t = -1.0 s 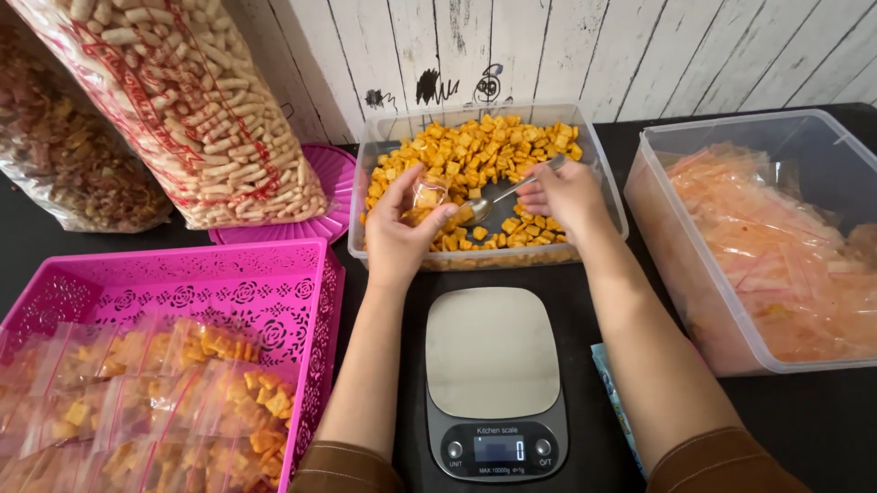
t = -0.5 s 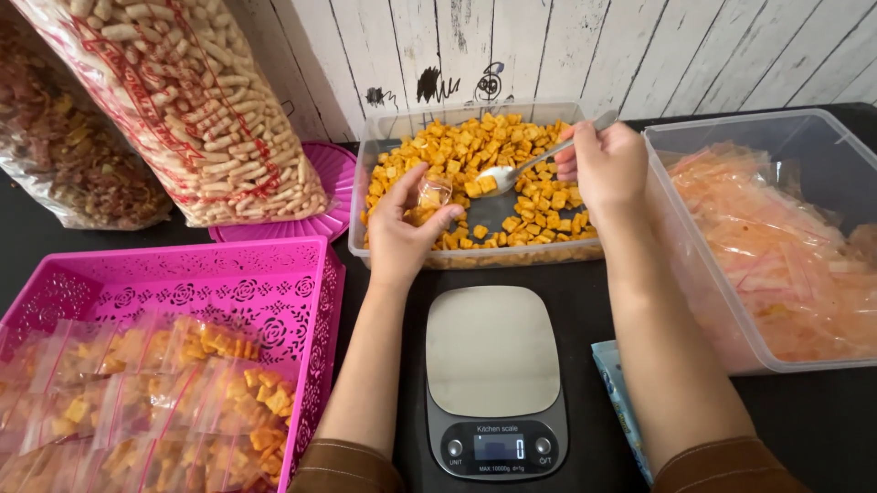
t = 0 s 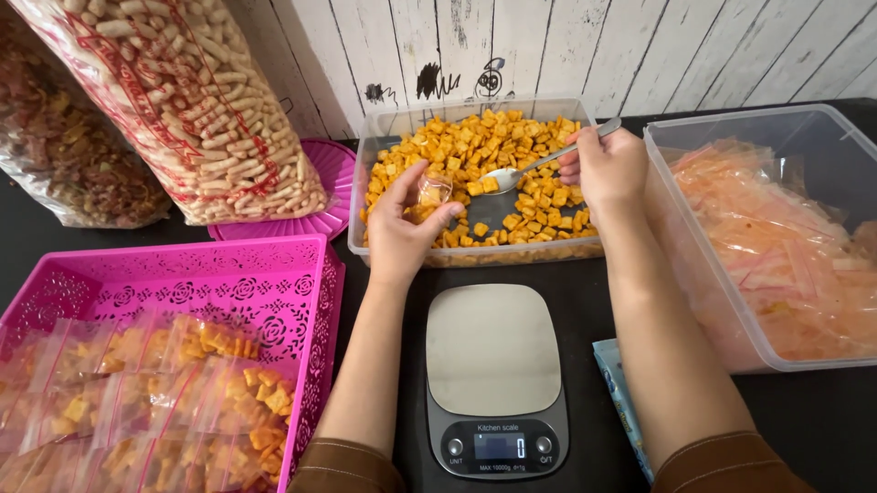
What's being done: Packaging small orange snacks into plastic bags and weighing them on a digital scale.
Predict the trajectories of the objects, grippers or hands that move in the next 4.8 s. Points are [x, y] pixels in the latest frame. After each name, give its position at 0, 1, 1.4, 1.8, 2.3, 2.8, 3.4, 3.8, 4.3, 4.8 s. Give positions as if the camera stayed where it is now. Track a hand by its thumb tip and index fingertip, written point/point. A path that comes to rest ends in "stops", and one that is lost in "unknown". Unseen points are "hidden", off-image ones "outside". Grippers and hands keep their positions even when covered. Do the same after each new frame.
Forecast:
metal spoon: [543, 160] [486, 140] [503, 236] [506, 225] stops
small clear zip bag of orange snacks: [432, 196] [414, 192] [438, 242] [488, 337] [493, 361] [493, 361] [493, 361] [494, 352] [500, 317] [449, 208]
left hand: [460, 207]/[418, 160] [450, 195]/[414, 157] [413, 190]/[433, 173] [493, 278]/[492, 269] [435, 304]/[425, 291] [420, 303]/[417, 295] [426, 306]/[424, 297] [480, 316]/[476, 310] [491, 288]/[480, 258] [466, 203]/[438, 221]
right hand: [588, 136]/[567, 143] [526, 125]/[508, 121] [512, 238]/[501, 224] [499, 292]/[497, 269] [533, 306]/[517, 287] [569, 301]/[553, 292] [570, 302]/[556, 293] [566, 303]/[552, 295] [526, 286]/[513, 280] [487, 202]/[465, 192]

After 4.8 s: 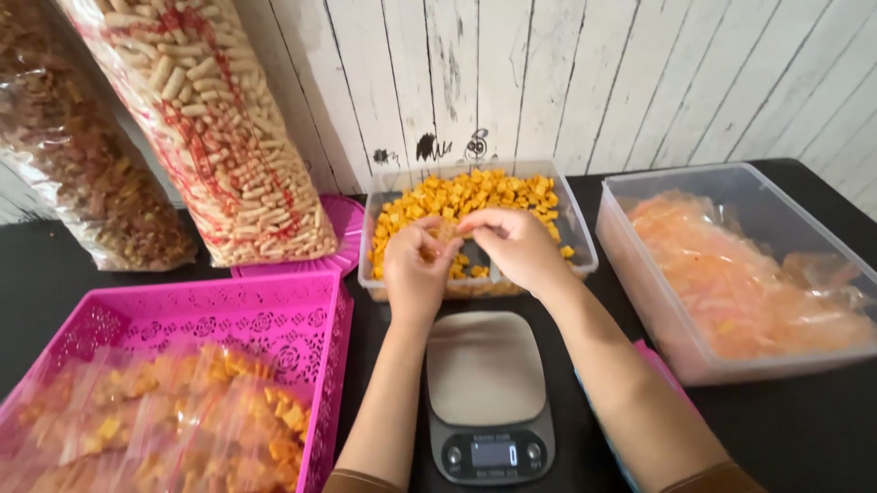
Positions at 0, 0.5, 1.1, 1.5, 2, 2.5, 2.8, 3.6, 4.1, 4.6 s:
metal spoon: [493, 266] [493, 266] [497, 227] [497, 234] [493, 190] [499, 199] [487, 261] [494, 263] stops
small clear zip bag of orange snacks: [445, 240] [439, 237] [420, 228] [421, 229] [429, 237] [420, 232] [427, 253] [490, 365] [485, 375] [489, 378]
left hand: [459, 240]/[436, 255] [466, 245]/[441, 213] [440, 232]/[418, 207] [439, 232]/[417, 206] [454, 241]/[427, 210] [434, 231]/[420, 204] [419, 228]/[429, 214] [442, 335]/[443, 333] [426, 325]/[427, 329] [494, 344]/[474, 310]
right hand: [476, 236]/[458, 229] [497, 230]/[470, 222] [509, 211]/[502, 221] [516, 214]/[505, 226] [508, 173]/[500, 182] [507, 188]/[503, 201] [493, 267]/[487, 253] [505, 329]/[502, 325] [543, 303]/[532, 291] [549, 300]/[539, 290]

